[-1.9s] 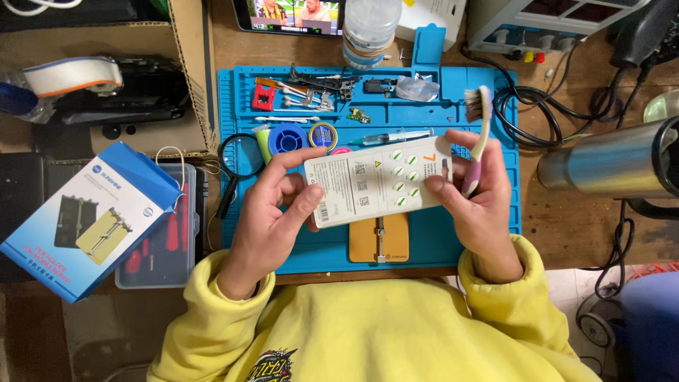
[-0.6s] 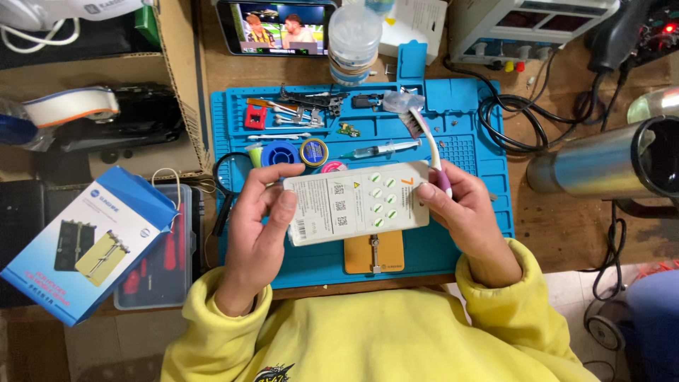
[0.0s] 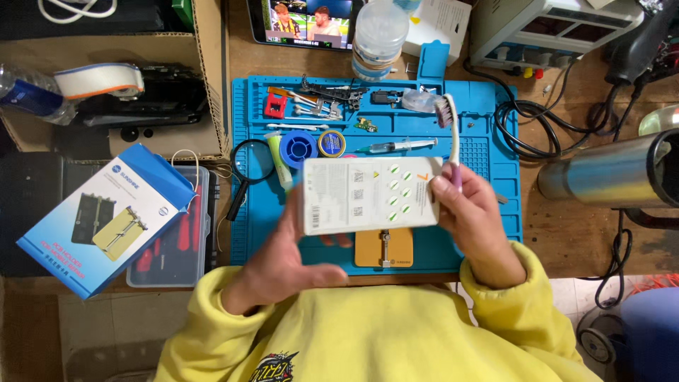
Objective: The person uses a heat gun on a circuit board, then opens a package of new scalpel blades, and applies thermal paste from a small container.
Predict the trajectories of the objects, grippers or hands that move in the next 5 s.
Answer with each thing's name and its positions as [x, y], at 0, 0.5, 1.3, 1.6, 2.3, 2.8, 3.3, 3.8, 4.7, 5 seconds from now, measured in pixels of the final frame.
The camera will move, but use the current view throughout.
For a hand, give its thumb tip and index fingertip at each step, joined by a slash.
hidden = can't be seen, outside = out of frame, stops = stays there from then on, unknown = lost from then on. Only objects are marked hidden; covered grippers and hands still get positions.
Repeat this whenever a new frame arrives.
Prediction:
white printed backing card: [372, 194] [334, 234] [327, 228] [339, 224] [491, 141] [503, 129] [486, 123] [472, 139] [473, 100] [473, 100]
purple and white toothbrush: [455, 146] [409, 176] [411, 178] [419, 170] [612, 120] [587, 133] [566, 130] [540, 126] [461, 150] [458, 150]
clear blister tray with scalpel handle: [370, 196] [330, 236] [318, 230] [306, 231] [294, 217] [297, 210] [301, 208] [303, 208] [307, 210] [310, 209]
small clear blade case with brown insert: hidden hidden hidden [264, 235] [260, 221] [256, 213] [262, 207] [264, 206] [272, 205] [275, 204]
left hand: [352, 285]/[345, 200] [372, 276]/[360, 192] [355, 261]/[337, 195] [352, 259]/[331, 194] [337, 242]/[313, 179] [322, 225]/[299, 167] [328, 224]/[308, 168] [332, 224]/[314, 166] [341, 226]/[327, 168] [344, 228]/[332, 170]
right hand: [435, 186]/[432, 193] [386, 214]/[390, 215] [392, 219]/[402, 223] [403, 211]/[417, 219] [554, 166]/[567, 169] [546, 160]/[556, 175] [529, 158]/[542, 162] [519, 158]/[536, 138] [471, 171]/[477, 157] [476, 169]/[478, 155]

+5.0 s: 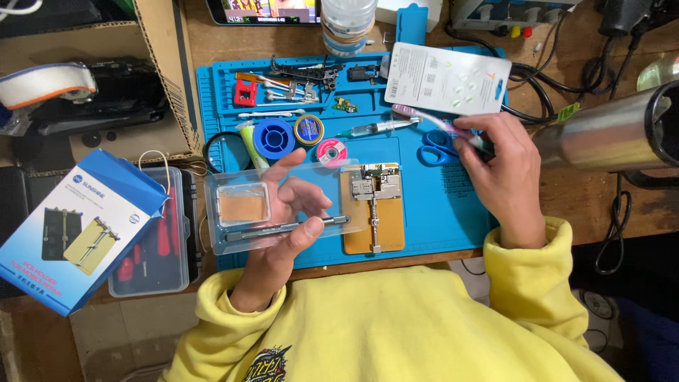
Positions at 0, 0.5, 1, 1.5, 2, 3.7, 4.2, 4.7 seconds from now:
clear blister tray with scalpel handle: [281, 206] [285, 208] [288, 209] [287, 210] [280, 224] [373, 184] [365, 174] [355, 177]
small clear blade case with brown insert: [242, 204] [245, 203] [248, 204] [246, 205] [261, 203] [395, 154] [390, 146] [389, 156]
left hand: [318, 223]/[302, 160] [319, 224]/[306, 163] [323, 227]/[312, 166] [319, 228]/[312, 169] [307, 239]/[335, 206] unknown
right hand: [460, 144]/[461, 129] [450, 145]/[453, 137] [450, 147]/[452, 141] [449, 151]/[450, 142] [445, 186]/[439, 171] [401, 163]/[397, 130] [404, 160]/[392, 119] [399, 170]/[400, 140]

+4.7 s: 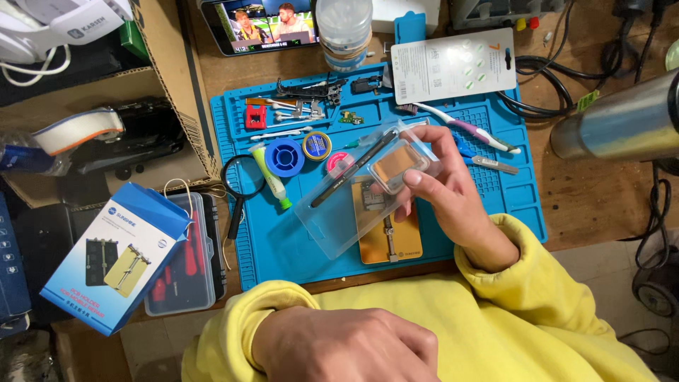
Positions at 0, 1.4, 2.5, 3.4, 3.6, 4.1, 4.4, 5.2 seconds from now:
clear blister tray with scalpel handle: [364, 189] [293, 234] [291, 237] [278, 216] stops
small clear blade case with brown insert: [397, 164] [310, 225] [316, 227] [435, 189] [440, 173] [425, 143] [423, 143] [366, 190]
green flux syringe tube: [271, 176] [271, 176] [271, 176] [249, 146] [256, 148] stops
right hand: [408, 178]/[407, 147] [317, 232]/[324, 218] [326, 234]/[326, 213] [444, 193]/[440, 168] [448, 193]/[451, 162] [437, 171]/[445, 154] [428, 171]/[439, 130] [388, 206]/[377, 173]

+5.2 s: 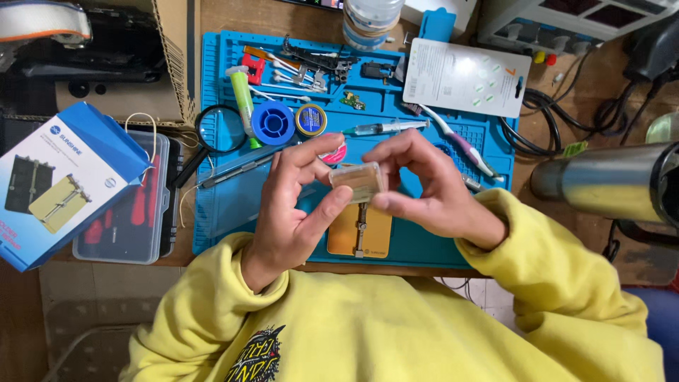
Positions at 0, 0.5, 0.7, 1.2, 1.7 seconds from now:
small clear blade case with brown insert: [356, 183] [362, 180] [363, 187] [361, 184] [379, 192]
left hand: [345, 196]/[336, 148] [346, 192]/[318, 142] [349, 201]/[320, 145] [346, 197]/[321, 151] [361, 211]/[349, 160]
right hand: [374, 204]/[371, 167] [384, 188]/[390, 182] [381, 197]/[390, 186] [377, 203]/[386, 188] [399, 187]/[401, 186]

